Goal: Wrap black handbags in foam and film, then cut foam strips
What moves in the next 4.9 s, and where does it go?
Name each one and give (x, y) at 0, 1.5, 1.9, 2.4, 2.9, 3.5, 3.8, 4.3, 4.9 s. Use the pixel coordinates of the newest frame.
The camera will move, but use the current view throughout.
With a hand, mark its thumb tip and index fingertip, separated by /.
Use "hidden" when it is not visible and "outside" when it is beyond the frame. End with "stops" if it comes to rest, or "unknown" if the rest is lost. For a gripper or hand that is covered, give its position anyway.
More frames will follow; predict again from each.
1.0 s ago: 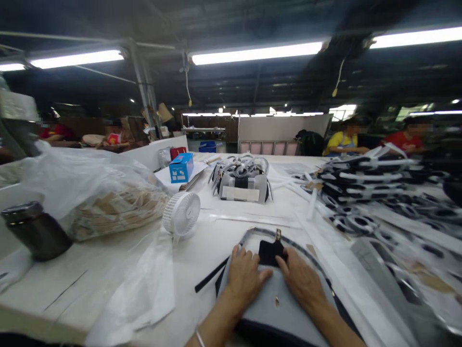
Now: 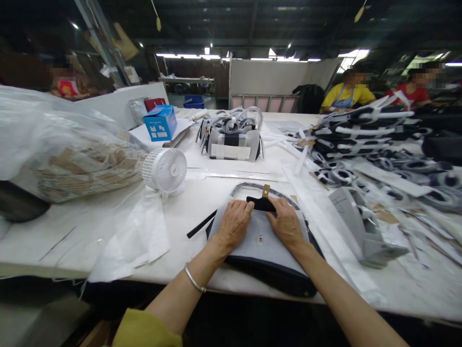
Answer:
left hand: (248, 214)/(252, 203) (257, 214)/(251, 213) (257, 214)/(251, 213) (249, 213)/(247, 212) (238, 212)/(246, 207) (238, 212)/(246, 208) (238, 213)/(247, 208) (267, 271)/(266, 261) (265, 284)/(263, 266)
right hand: (271, 211)/(267, 198) (265, 210)/(269, 213) (268, 209)/(271, 190) (264, 220)/(260, 214) (269, 238)/(262, 237) (264, 248)/(258, 246) (265, 249)/(257, 253) (266, 245)/(259, 251) (259, 246)/(259, 247)

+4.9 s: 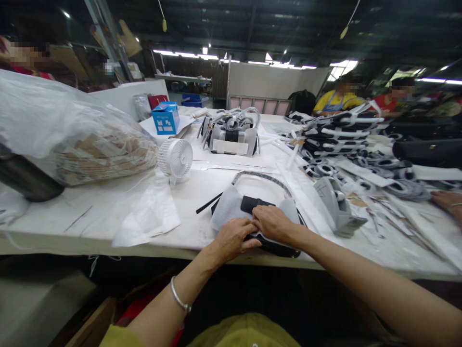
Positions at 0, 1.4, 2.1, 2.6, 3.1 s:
black handbag with foam cover: (254, 219) (254, 208) stops
left hand: (261, 243)/(259, 233) (240, 223)/(253, 211) (234, 219)/(249, 212) (234, 222)/(257, 214) (237, 226)/(258, 218)
right hand: (256, 220)/(255, 222) (264, 224)/(260, 215) (273, 220)/(272, 215) (275, 221)/(268, 215) (279, 225)/(270, 217)

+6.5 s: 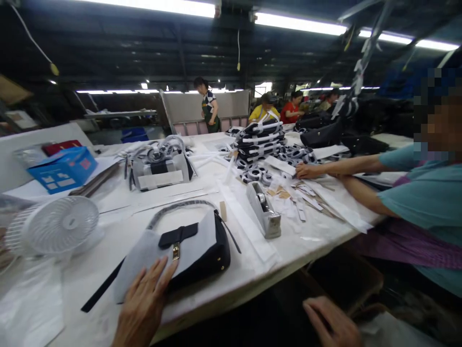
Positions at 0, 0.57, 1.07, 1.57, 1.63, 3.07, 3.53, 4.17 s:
long white foam strip: (230, 171) (230, 171) (230, 171) (227, 158) (220, 158) (195, 282) (199, 272) (199, 272)

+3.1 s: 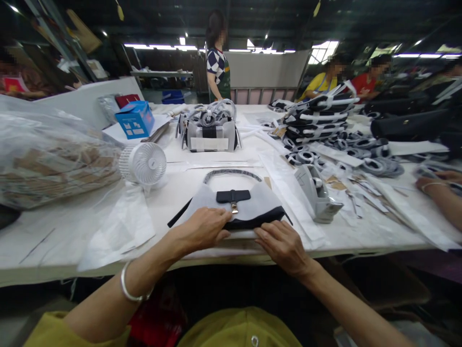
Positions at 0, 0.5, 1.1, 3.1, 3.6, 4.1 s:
left hand: (226, 233)/(230, 221) (226, 230)/(233, 219) (219, 226)/(229, 213) unknown
right hand: (258, 237)/(256, 231) (259, 227)/(251, 212) (262, 221)/(248, 213) outside outside (366, 231)/(358, 214)

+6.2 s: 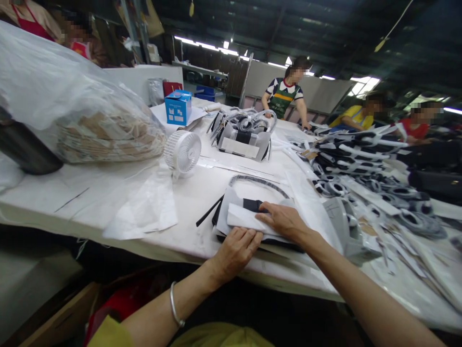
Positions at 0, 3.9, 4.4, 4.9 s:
white foam pad: hidden hidden (265, 209) (252, 222)
left hand: (256, 245)/(263, 234) (250, 239)/(260, 234) (246, 242)/(258, 237) (248, 244)/(257, 238)

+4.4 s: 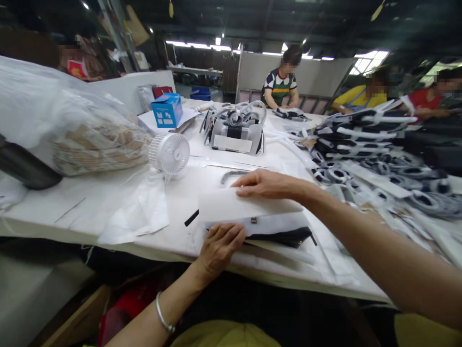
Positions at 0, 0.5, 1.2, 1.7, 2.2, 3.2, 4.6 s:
black handbag with foam cover: (254, 225) (254, 225) (254, 225) (254, 225) (254, 225) (253, 217) (248, 209)
white foam pad: (247, 203) (242, 217) (249, 218) (250, 220) (251, 226) (250, 221) (245, 210)
left hand: (234, 239)/(247, 232) (236, 241)/(246, 234) (238, 224)/(238, 209) (238, 228)/(240, 211) (240, 232)/(244, 219) (247, 237)/(256, 225) (233, 221)/(250, 216)
right hand: (241, 196)/(233, 193) (244, 211)/(243, 209) (241, 222)/(245, 217) (260, 233)/(252, 217) (253, 258)/(253, 225) (268, 239)/(260, 224) (295, 213)/(287, 204)

